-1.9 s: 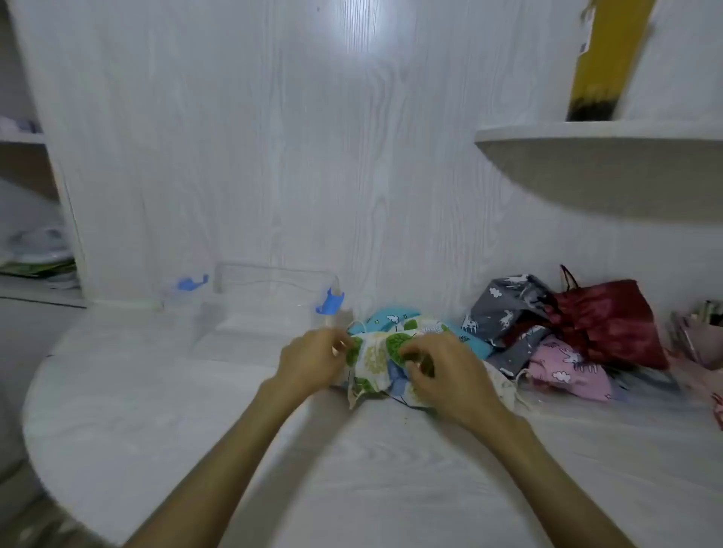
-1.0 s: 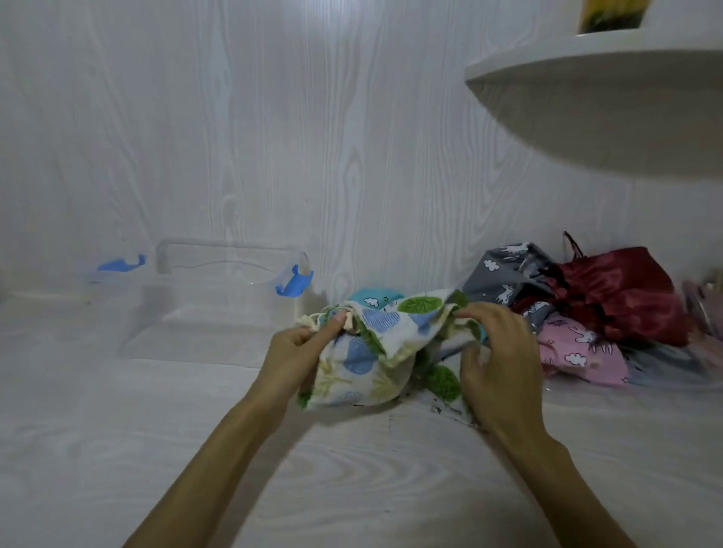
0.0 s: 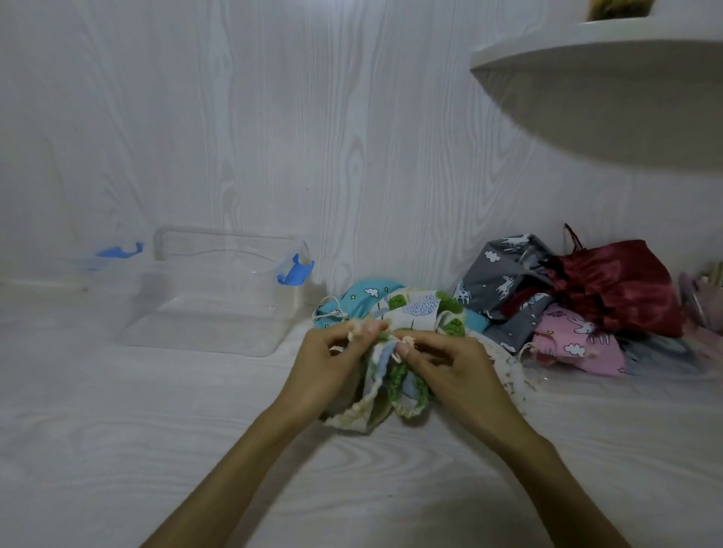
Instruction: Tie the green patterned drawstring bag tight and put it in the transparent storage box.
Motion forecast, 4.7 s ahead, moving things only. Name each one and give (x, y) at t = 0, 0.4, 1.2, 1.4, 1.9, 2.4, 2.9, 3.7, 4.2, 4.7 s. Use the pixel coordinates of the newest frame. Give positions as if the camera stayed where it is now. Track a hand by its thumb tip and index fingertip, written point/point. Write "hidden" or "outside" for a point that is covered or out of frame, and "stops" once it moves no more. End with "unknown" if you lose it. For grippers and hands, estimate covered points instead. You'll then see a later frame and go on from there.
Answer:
green tree-patterned drawstring bag: (390, 362) (384, 341) (421, 339) (405, 363) (412, 365) (418, 313) (406, 335) (401, 345) (401, 348) (394, 337)
left hand: (379, 318)/(393, 313) (286, 288)/(296, 324) (273, 312)/(283, 345) (294, 386)/(287, 385) (384, 426)/(366, 433) (303, 219)/(316, 235) (359, 244)/(365, 274) (411, 256)/(390, 301) (388, 259)/(392, 277) (389, 236)/(409, 244)
right hand: (399, 347)/(388, 332) (490, 294)/(486, 308) (613, 311)/(617, 319) (552, 403)/(553, 400) (477, 428)/(515, 452) (503, 230)/(516, 251) (498, 258)/(510, 279) (394, 286)/(401, 267) (423, 309)/(445, 319) (440, 278)/(441, 300)

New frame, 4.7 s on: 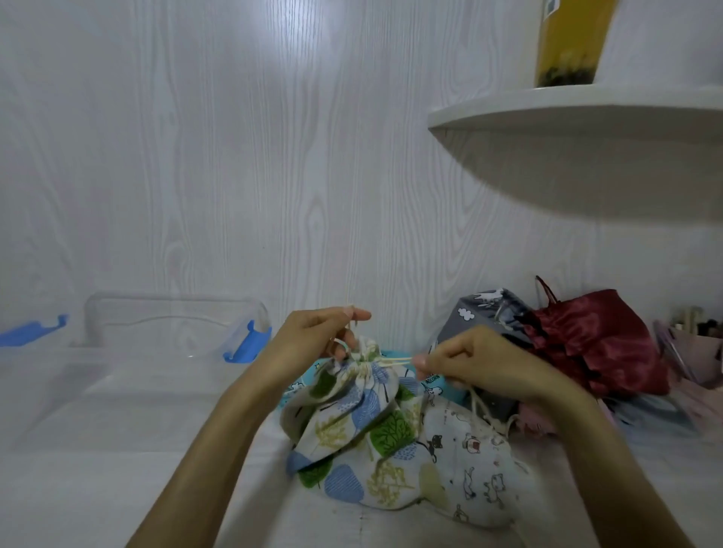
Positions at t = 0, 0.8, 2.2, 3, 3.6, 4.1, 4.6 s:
green tree-patterned drawstring bag: (359, 432) (375, 450) (361, 438) (360, 440) (360, 438) (361, 437) (363, 429)
left hand: (350, 306)/(373, 314) (427, 382)/(429, 428) (385, 357)/(389, 351) (389, 345)/(400, 337) (380, 331)/(395, 336) (376, 323)/(387, 333) (344, 298)/(371, 303)
right hand: (409, 358)/(412, 382) (408, 322)/(380, 333) (381, 360)/(381, 353) (388, 357)/(382, 357) (476, 383)/(468, 350) (395, 375)/(395, 386) (412, 351)/(414, 376)

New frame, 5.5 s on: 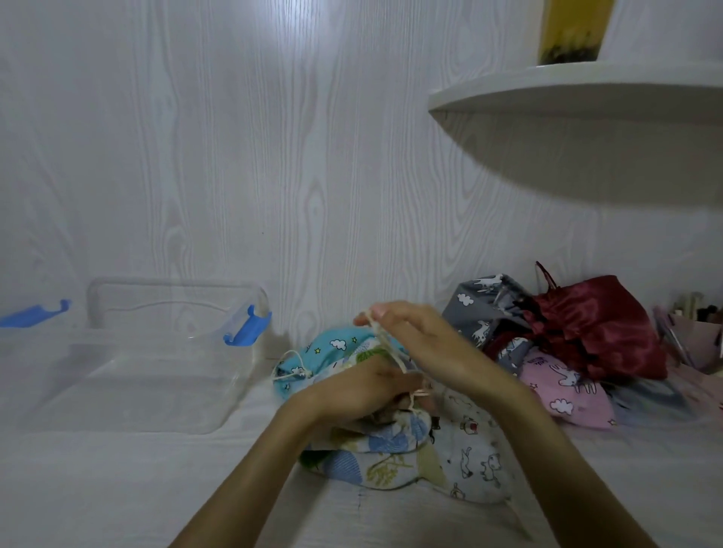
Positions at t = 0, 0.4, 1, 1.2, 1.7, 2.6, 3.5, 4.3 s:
green tree-patterned drawstring bag: (367, 435) (355, 429) (356, 422) (356, 424) (357, 425) (355, 413) (352, 407) (357, 430)
left hand: (426, 369)/(415, 413) (390, 335)/(390, 367) (378, 344)/(382, 337) (380, 355)/(383, 348) (378, 331)/(376, 323) (367, 314)/(357, 321) (365, 366)/(370, 333) (364, 461)/(339, 388)
right hand: (370, 306)/(351, 329) (393, 357)/(388, 350) (409, 321)/(404, 354) (383, 355)/(365, 343) (380, 351)/(373, 355) (414, 322)/(420, 328) (370, 340)/(360, 319) (377, 424)/(376, 414)

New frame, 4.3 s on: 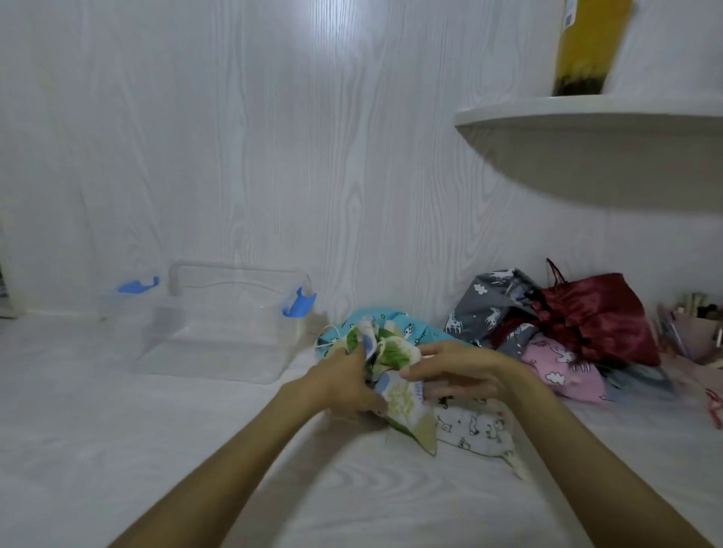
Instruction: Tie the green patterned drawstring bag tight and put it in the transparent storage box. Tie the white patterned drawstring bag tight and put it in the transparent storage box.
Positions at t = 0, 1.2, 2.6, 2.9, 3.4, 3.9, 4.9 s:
green tree-patterned drawstring bag: (386, 382) (247, 265) (237, 333) stops
white cat-patterned drawstring bag: (472, 426) (472, 426) (452, 417) (416, 363) (387, 314) (393, 320) (402, 332)
left hand: (391, 406)/(372, 354) (235, 270)/(234, 278) (435, 393)/(430, 376) (408, 313)/(405, 328) (378, 303)/(389, 294) (377, 277)/(397, 293) (325, 266)/(340, 271)
right hand: (402, 379)/(401, 374) (270, 282)/(273, 268) (458, 381)/(472, 374) (425, 311)/(428, 323) (407, 287)/(397, 295) (405, 303)/(400, 308) (484, 287)/(484, 298)

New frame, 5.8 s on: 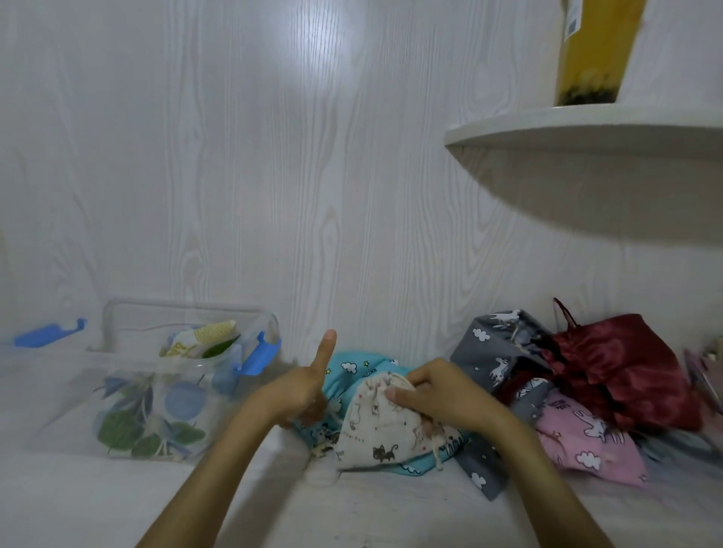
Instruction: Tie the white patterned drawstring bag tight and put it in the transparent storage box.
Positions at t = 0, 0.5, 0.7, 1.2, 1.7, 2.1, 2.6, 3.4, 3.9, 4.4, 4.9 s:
white cat-patterned drawstring bag: (384, 424) (385, 398) (385, 403) (381, 418) (378, 431) (381, 434) (365, 431) (399, 485) (387, 465) (388, 459) (389, 459)
left hand: (338, 332)/(334, 405) (359, 344)/(361, 358) (366, 341)/(372, 373) (371, 369)/(376, 391) (363, 364)/(369, 360) (378, 364)/(383, 371) (369, 353)/(386, 355) (442, 426)/(438, 461) (397, 380)/(407, 413) (389, 384)/(399, 377) (386, 401)/(391, 387)
right hand: (383, 390)/(406, 409) (405, 370)/(408, 383) (401, 377)/(398, 387) (381, 392)/(394, 389) (393, 405)/(398, 424) (393, 393)/(390, 409) (385, 428)/(392, 449) (392, 343)/(416, 378) (414, 416)/(402, 416) (406, 435)/(396, 432) (387, 401)/(378, 397)

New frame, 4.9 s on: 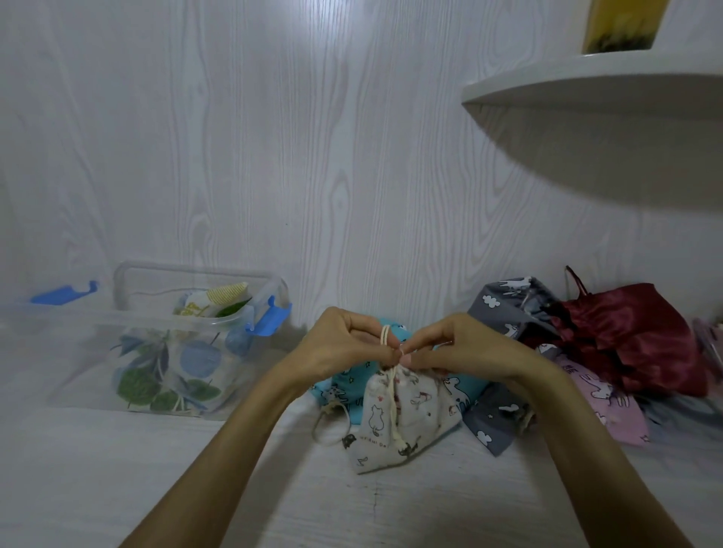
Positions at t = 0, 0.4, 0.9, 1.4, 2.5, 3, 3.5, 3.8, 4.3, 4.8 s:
white cat-patterned drawstring bag: (400, 415) (390, 397) (392, 395) (397, 412) (394, 384) (379, 369) (387, 371) (377, 394) (377, 429) (392, 411)
left hand: (397, 361)/(403, 347) (396, 326)/(388, 323) (396, 327)/(393, 319) (398, 339)/(398, 345) (380, 312)/(390, 316) (347, 282)/(355, 286) (346, 291)/(365, 295) (365, 305)/(377, 311) (404, 354)/(411, 372) (383, 329)/(387, 334)
right hand: (398, 360)/(390, 357) (392, 337)/(392, 352) (394, 332)/(393, 347) (417, 326)/(422, 330) (431, 282)/(437, 312) (437, 313)/(455, 332) (431, 304)/(421, 316) (417, 369)/(420, 391) (434, 337)/(445, 365) (439, 379)/(459, 402)

